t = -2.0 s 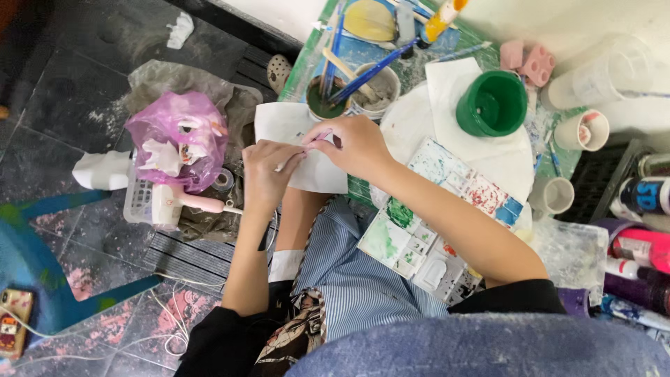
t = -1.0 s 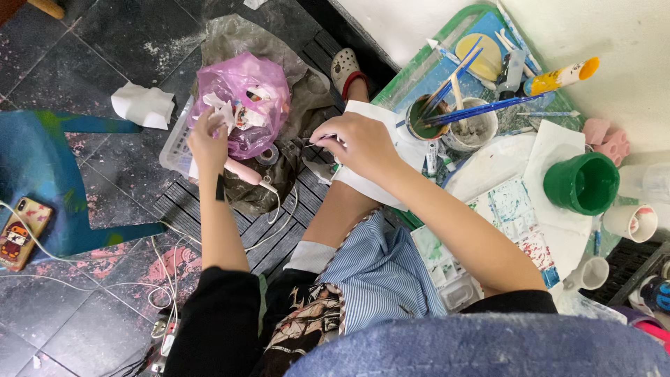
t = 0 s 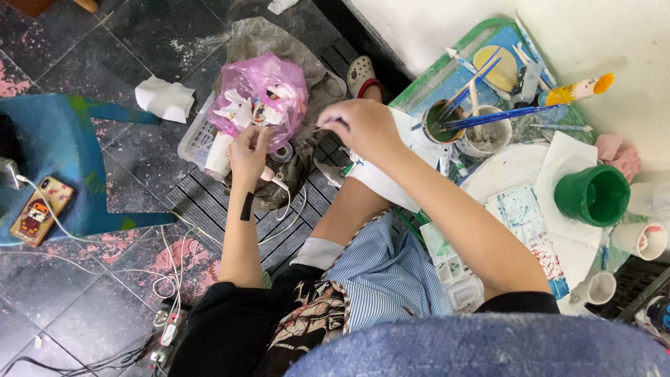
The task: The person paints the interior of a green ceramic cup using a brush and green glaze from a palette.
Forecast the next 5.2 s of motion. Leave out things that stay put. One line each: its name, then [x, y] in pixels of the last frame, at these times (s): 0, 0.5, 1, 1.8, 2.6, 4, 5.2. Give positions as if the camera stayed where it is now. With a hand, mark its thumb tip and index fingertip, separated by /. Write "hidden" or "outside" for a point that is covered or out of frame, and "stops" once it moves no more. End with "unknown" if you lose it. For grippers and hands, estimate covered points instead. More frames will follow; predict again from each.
white folding paint palette: [497, 249] [497, 249] [497, 249] [497, 249] [497, 249] outside [625, 293]
green ceramic cup: [593, 196] [593, 196] [593, 196] [593, 196] [593, 196] [593, 196] [559, 173]
clean square white napkin: [571, 191] [571, 191] [571, 191] [571, 191] [571, 191] [571, 191] [555, 194]
pink-handled tweezers: [333, 123] [349, 119] [395, 146] [578, 297] [541, 326] hidden hidden
left hand: [266, 130]/[269, 134] [265, 123]/[265, 112] [333, 142]/[333, 145] [400, 215]/[423, 186] [388, 197]/[397, 200] [488, 236]/[496, 226] [451, 240]/[457, 230]
right hand: [325, 125]/[323, 124] [349, 123]/[345, 116] [393, 147]/[389, 141] [587, 303]/[592, 296] [567, 325]/[560, 324] outside outside/[660, 326]

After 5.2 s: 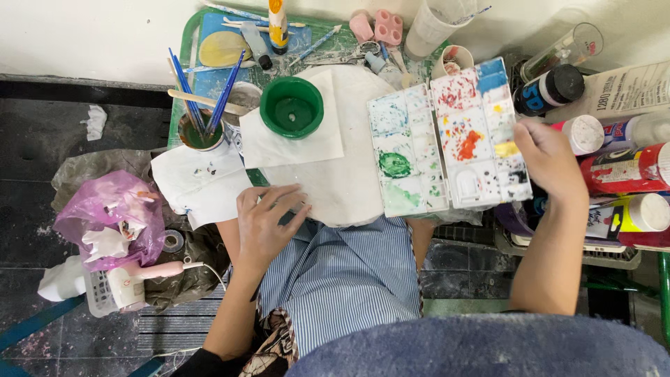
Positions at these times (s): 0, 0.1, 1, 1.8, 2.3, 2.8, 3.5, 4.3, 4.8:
white folding paint palette: [448, 138] [445, 131] [411, 126] [406, 136] [393, 134] [397, 133] [404, 131] [395, 126] [399, 124]
green ceramic cup: [291, 107] [287, 112] [286, 119] [306, 106] [306, 106] [306, 106] [306, 106] [292, 112] [291, 126]
round white turntable: [330, 147] [326, 146] [336, 143] [351, 136] [351, 136] [351, 136] [351, 136] [338, 139] [341, 142]
clean square white napkin: [296, 126] [294, 127] [294, 137] [321, 132] [321, 132] [321, 132] [321, 132] [299, 133] [298, 148]
small clear spray bottle: [385, 70] [385, 70] hidden hidden [392, 79] [421, 76] [429, 88] [440, 86] [436, 76]
left hand: [304, 208]/[299, 198] [308, 211]/[304, 204] [354, 203]/[355, 186] [404, 114]/[419, 100] [372, 120]/[387, 104] [384, 108]/[401, 93] [406, 95]/[424, 81] [299, 198]/[300, 190] [316, 217]/[314, 209]
right hand: [516, 128]/[510, 134] [513, 119]/[510, 130] [460, 116]/[472, 117] [462, 111]/[462, 118] [396, 99]/[411, 74] [416, 112]/[439, 82] [415, 126]/[417, 87] [441, 174]/[444, 159] [462, 165]/[465, 150]

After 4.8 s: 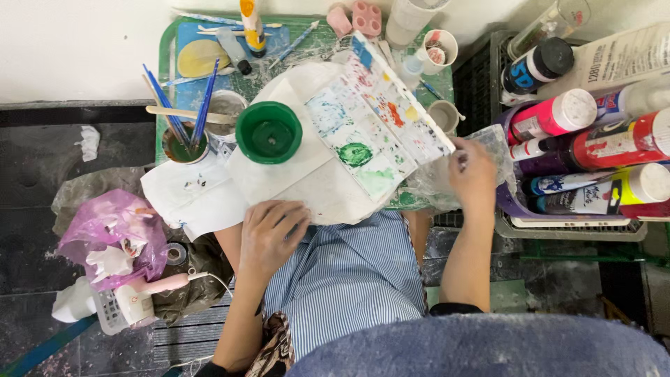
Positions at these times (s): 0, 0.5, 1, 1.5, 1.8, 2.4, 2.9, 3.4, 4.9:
white folding paint palette: [379, 120] [358, 96] [341, 89] stops
green ceramic cup: [269, 132] [276, 168] [287, 179] stops
clean square white napkin: [277, 154] [286, 188] stops
blue flat paintbrush: hidden hidden hidden hidden [159, 119] [193, 136] [221, 129] [227, 238] [247, 232]
pink-handled tweezers: [461, 161] [441, 160] [444, 161] [442, 162] [438, 163] [428, 166] stops
small clear spray bottle: [412, 68] [359, 32] [326, 26] stops
left hand: [304, 221]/[301, 214] [298, 229]/[294, 225] [208, 188]/[207, 179] [205, 117]/[192, 114] [174, 129]/[160, 123] [199, 142]/[189, 131] [160, 223]/[145, 216] [189, 230]/[197, 218] [193, 221]/[189, 209]
right hand: [450, 155]/[452, 140] [440, 165]/[442, 154] [443, 167]/[448, 155] [443, 171]/[444, 159] [405, 161]/[406, 151] [202, 150]/[181, 118] [233, 135]/[232, 129] [242, 253]/[232, 242] [261, 240]/[251, 233]

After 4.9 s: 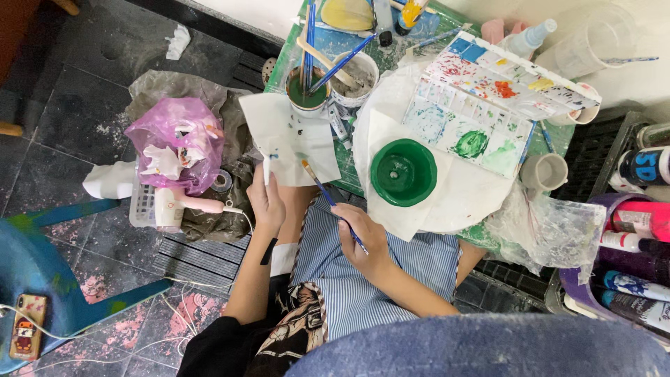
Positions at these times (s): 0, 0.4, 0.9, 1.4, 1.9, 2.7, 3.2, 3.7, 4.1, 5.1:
blue flat paintbrush: [334, 206] [332, 204] [332, 204] [339, 205] [345, 205] [354, 213] [529, 244] [558, 252] [563, 250] [544, 236]
left hand: [273, 171]/[274, 158] [299, 164]/[286, 150] [306, 173]/[302, 166] [306, 173]/[303, 169] [305, 175]/[291, 161] [302, 176]/[298, 171] [360, 198]/[344, 165] [344, 181]/[345, 167] [340, 181]/[338, 174] [337, 169]/[339, 166]
right hand: [343, 220]/[338, 209] [336, 215]/[333, 206] [334, 212]/[333, 201] [344, 217]/[342, 209] [352, 220]/[353, 209] [360, 228]/[359, 216] [539, 248]/[543, 251] [557, 252]/[567, 255] [558, 247]/[563, 241] [542, 232]/[538, 225]

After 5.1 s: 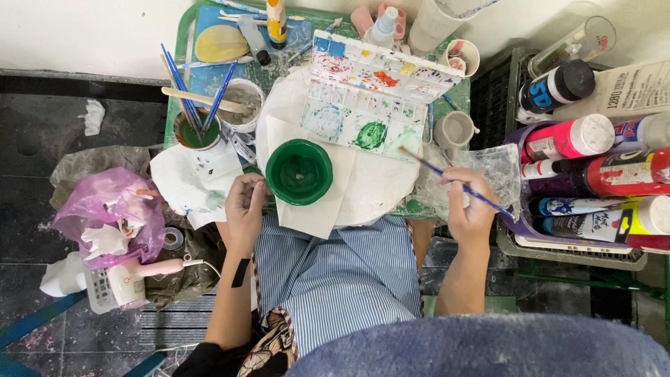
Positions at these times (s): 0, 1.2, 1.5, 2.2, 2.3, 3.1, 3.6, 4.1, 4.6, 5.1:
blue flat paintbrush: [457, 183] [458, 182] [471, 180] [472, 181] [472, 177] [406, 150] [401, 167] [398, 160] [412, 177] [373, 147]
left hand: [261, 184]/[262, 180] [267, 178]/[271, 176] [268, 179]/[273, 177] [268, 180]/[272, 179] [269, 180]/[273, 180] [273, 182]/[275, 184] stops
right hand: [455, 181]/[449, 175] [462, 181]/[453, 175] [470, 176]/[464, 172] [470, 175]/[463, 173] [460, 172]/[469, 170] [390, 143]/[396, 142] [395, 165]/[388, 161] [393, 159]/[386, 160] [395, 167]/[389, 172] [364, 151]/[358, 149]

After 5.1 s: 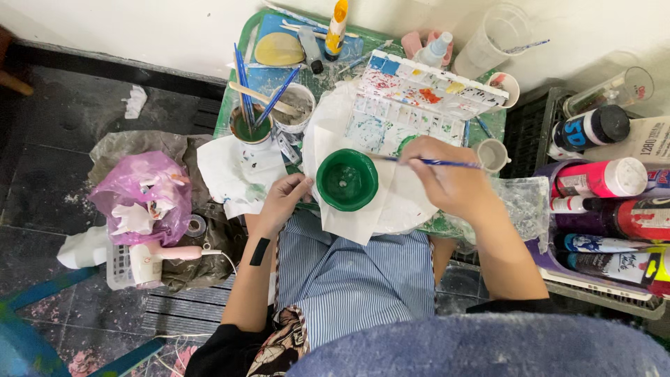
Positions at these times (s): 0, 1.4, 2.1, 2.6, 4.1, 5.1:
blue flat paintbrush: [424, 161] [418, 175] [445, 250] [446, 266] [372, 186] [414, 167]
right hand: [415, 164]/[409, 162] [404, 178]/[405, 175] [429, 235]/[422, 228] [428, 242]/[419, 236] [361, 189]/[365, 180] [397, 177]/[398, 169]

